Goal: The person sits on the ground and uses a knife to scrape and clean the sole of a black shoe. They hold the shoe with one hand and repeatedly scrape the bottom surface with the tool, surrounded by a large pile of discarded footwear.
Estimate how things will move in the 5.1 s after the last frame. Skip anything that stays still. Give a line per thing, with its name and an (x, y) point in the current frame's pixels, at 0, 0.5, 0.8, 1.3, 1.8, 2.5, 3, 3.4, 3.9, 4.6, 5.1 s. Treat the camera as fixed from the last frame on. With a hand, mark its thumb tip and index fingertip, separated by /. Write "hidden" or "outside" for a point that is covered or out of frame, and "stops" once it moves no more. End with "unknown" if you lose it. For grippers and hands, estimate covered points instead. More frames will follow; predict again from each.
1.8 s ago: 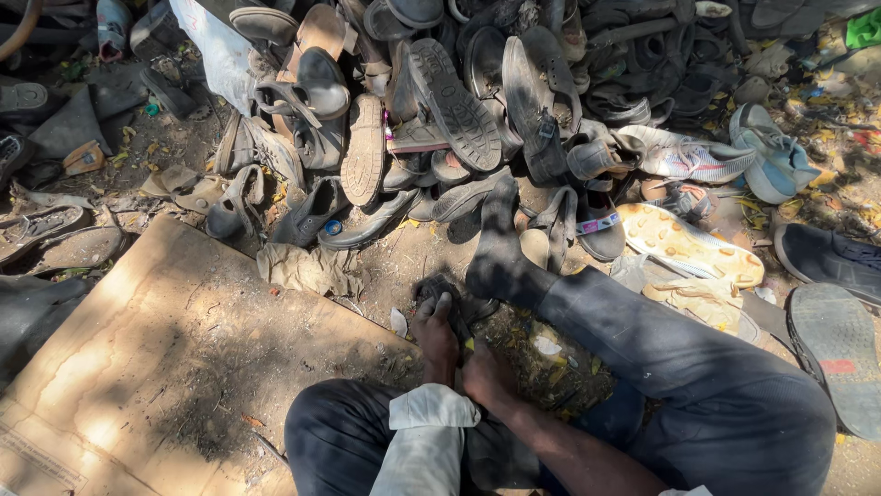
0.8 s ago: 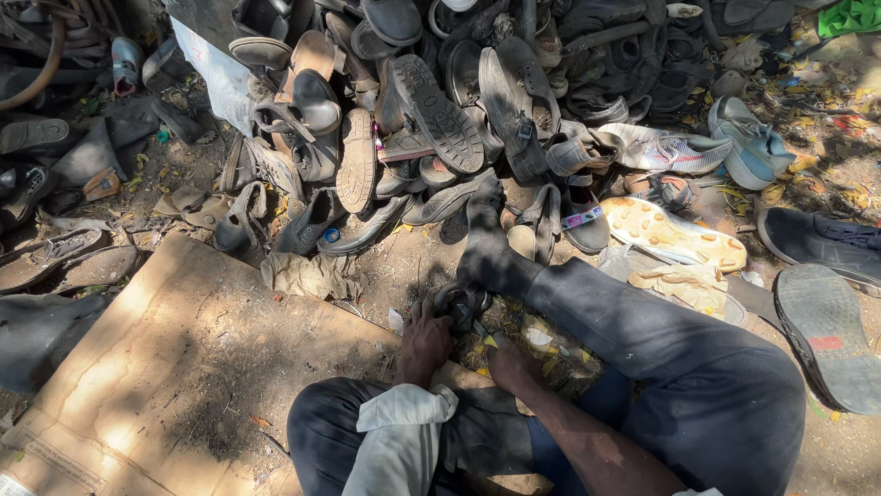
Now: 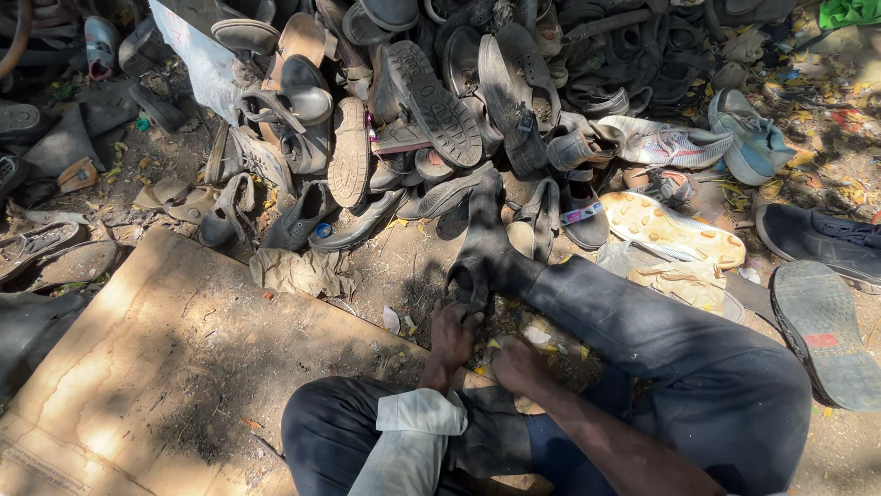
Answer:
knife with yellow handle: (490, 340) (492, 364) (483, 379) (490, 325) (499, 331) (513, 338) (515, 339) (519, 341) (502, 330) (502, 330) (508, 314)
small black shoe: (467, 292) (467, 287) (469, 299) (426, 310) (433, 302) (402, 324) (458, 315) (454, 311) (456, 302) hidden hidden
left hand: (479, 316)/(478, 312) (484, 312)/(481, 312) (479, 304)/(484, 304) (460, 312)/(439, 311) (455, 317)/(447, 325) (432, 325)/(417, 320) (484, 340)/(464, 324) (477, 335)/(461, 322) (470, 325)/(458, 322) (673, 389)/(670, 363) (474, 325)/(475, 331)
right hand: (496, 346)/(497, 341) (494, 374)/(496, 380) (479, 390)/(480, 384) (495, 360)/(497, 354) (488, 350)/(484, 340) (535, 367)/(531, 364) (533, 354)/(539, 356) (536, 353)/(526, 340) (514, 343)/(507, 324) (516, 347)/(509, 326) (519, 328)/(517, 309)

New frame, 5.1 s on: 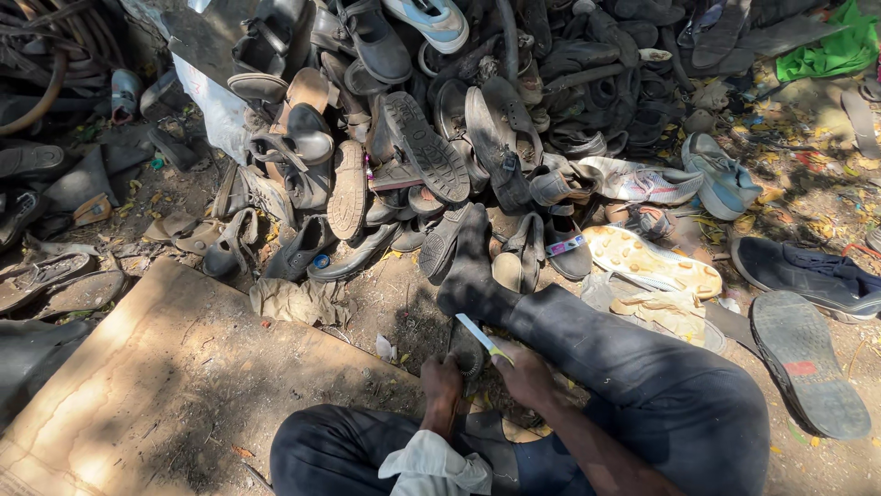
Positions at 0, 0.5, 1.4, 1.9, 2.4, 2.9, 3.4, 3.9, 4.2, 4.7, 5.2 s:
knife with yellow handle: (485, 340) (473, 326) (487, 323) (499, 326) (493, 325) (470, 351) (454, 337) (448, 334) (455, 347) (438, 347) (434, 388)
dark cut-off shoe sole: (465, 350) (182, 274) hidden hidden hidden hidden hidden hidden hidden hidden hidden
dusty grey-black shoe: (440, 242) (440, 242) (392, 295) (429, 352) (412, 325) (417, 324) (415, 327) stops
left hand: (454, 353)/(456, 359) (186, 266)/(183, 257) (411, 328)/(385, 299) (418, 340)/(415, 329) (432, 337)/(420, 333) (432, 337)/(424, 334) (432, 336)/(424, 335) (432, 336)/(420, 338) (428, 333)/(417, 340) (425, 330)/(417, 335) (422, 323)/(419, 335)
right hand: (495, 354)/(494, 335) (485, 342)/(482, 322) (494, 342)/(495, 325) (507, 347)/(508, 325) (498, 345)/(498, 321) (477, 365)/(478, 344) (463, 353)/(457, 331) (459, 359)/(453, 330) (462, 367)/(462, 345) (442, 356)/(446, 347) (433, 389)/(431, 388)

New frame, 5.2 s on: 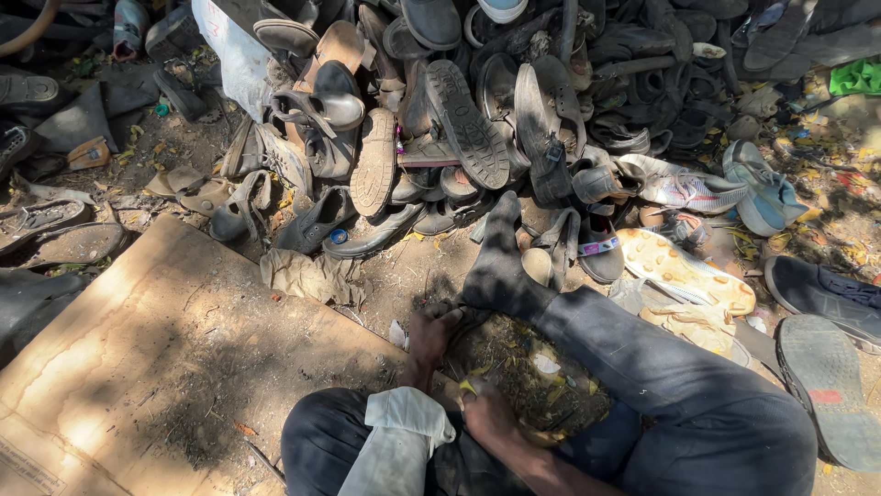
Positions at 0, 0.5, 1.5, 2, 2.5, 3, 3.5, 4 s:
knife with yellow handle: (464, 382) (476, 380) (502, 373) (491, 359) (512, 362) (495, 368) (489, 342) (489, 366)
dusty grey-black shoe: (452, 322) (468, 332) (499, 328) (495, 311) (469, 346) (461, 341) (456, 333) (457, 330)
left hand: (459, 314)/(454, 326) (476, 355)/(468, 355) (509, 328)/(511, 339) (502, 323)/(506, 323) (497, 353)/(495, 349) (480, 326)/(476, 324) (470, 317)/(464, 315) (463, 315)/(466, 310)
right hand: (464, 382)/(461, 380) (476, 387)/(475, 389) (504, 394)/(508, 387) (491, 367)/(491, 367) (508, 371)/(512, 360) (493, 377)/(498, 375) (492, 356)/(496, 349) (487, 377)/(495, 359)

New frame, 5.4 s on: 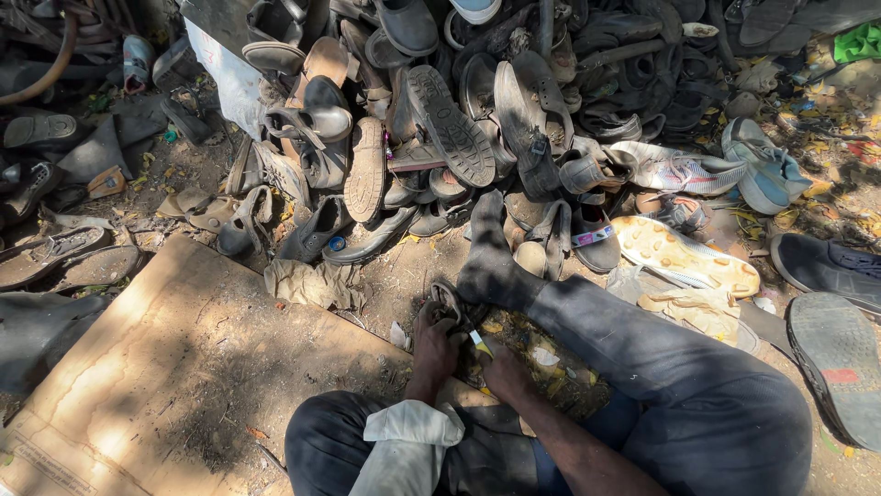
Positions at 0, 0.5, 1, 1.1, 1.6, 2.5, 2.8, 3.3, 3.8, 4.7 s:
knife with yellow handle: (479, 343) (471, 340) (490, 367) (492, 385) (498, 394) (470, 333) (490, 395) (521, 361) (541, 329) (512, 300)
dusty grey-black shoe: (446, 309) (446, 310) (466, 312) (471, 314) (484, 320) (438, 341) (427, 355) (478, 320) hidden hidden
brownish cut-off shoe sole: hidden hidden hidden hidden hidden (486, 333) (486, 333) (497, 332) (508, 330) (281, 256)
left hand: (464, 339)/(456, 321) (458, 338)/(452, 327) (480, 332)/(477, 328) (483, 331)/(482, 328) (479, 324)/(488, 311) (457, 355)/(443, 359) (442, 378)/(427, 382) (501, 350)/(477, 335) (516, 337)/(483, 328) (299, 295)/(291, 294)
right hand: (479, 351)/(482, 338) (474, 354)/(478, 348) (487, 376)/(484, 376) (493, 395)/(489, 396) (491, 403)/(488, 408) (494, 358)/(481, 337) (504, 409)/(491, 391) (528, 364)/(522, 341) (547, 350)/(550, 331) (524, 324)/(525, 308)

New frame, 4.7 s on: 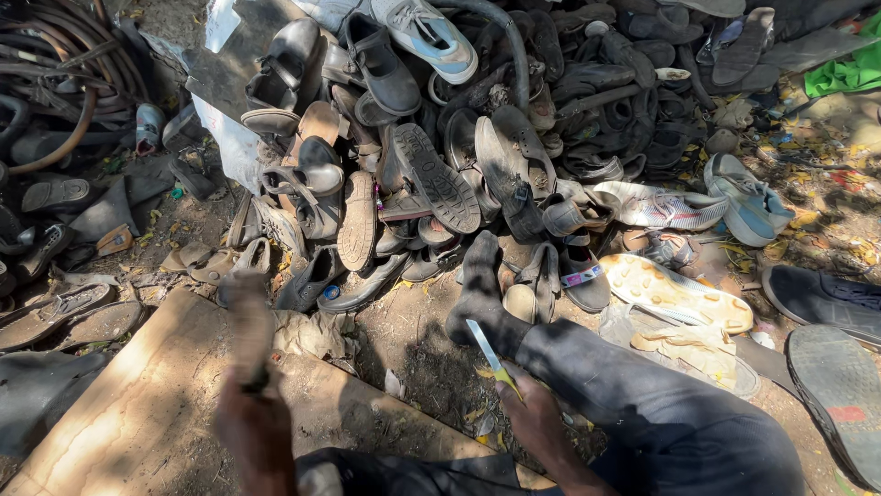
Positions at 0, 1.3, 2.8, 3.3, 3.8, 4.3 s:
knife with yellow handle: (491, 358) (513, 368) (486, 399) (488, 413) (474, 407) (471, 410)
black strap shoe with treaded sole: (436, 178) (447, 368) (457, 375) (457, 377) stops
left hand: (270, 367)/(263, 365) (415, 386)/(408, 360) (461, 406)/(446, 413) (462, 408)/(446, 412) (454, 412)/(443, 412) (449, 408)/(436, 411)
right hand: (503, 384)/(506, 366) (518, 397)/(517, 381) (501, 416)/(493, 383) (506, 439)/(502, 409) (480, 420)/(481, 409) (480, 421)/(475, 425)

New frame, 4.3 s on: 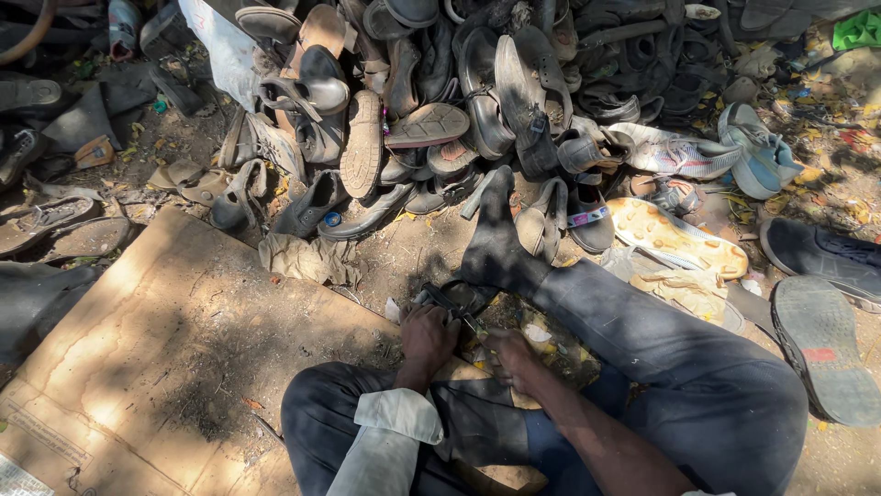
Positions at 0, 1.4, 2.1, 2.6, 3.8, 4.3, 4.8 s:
knife with yellow handle: (476, 328) (480, 353) (476, 370) hidden (517, 365) (512, 376) (522, 364)
black strap shoe with treaded sole: (453, 303) (456, 301) (464, 309) (474, 309) (506, 312) (514, 315) (529, 321)
left hand: (457, 324)/(444, 327) (467, 320)/(457, 327) (480, 352)/(463, 340) (495, 337)/(481, 342) (520, 303)/(514, 318) (512, 290)/(508, 294) (511, 289)/(514, 290)
right hand: (485, 338)/(479, 342) (479, 359)/(482, 360) (473, 369)/(472, 368) (494, 365)/(497, 361) (511, 388)/(519, 381) (507, 407)/(509, 400) (498, 364)/(502, 370)

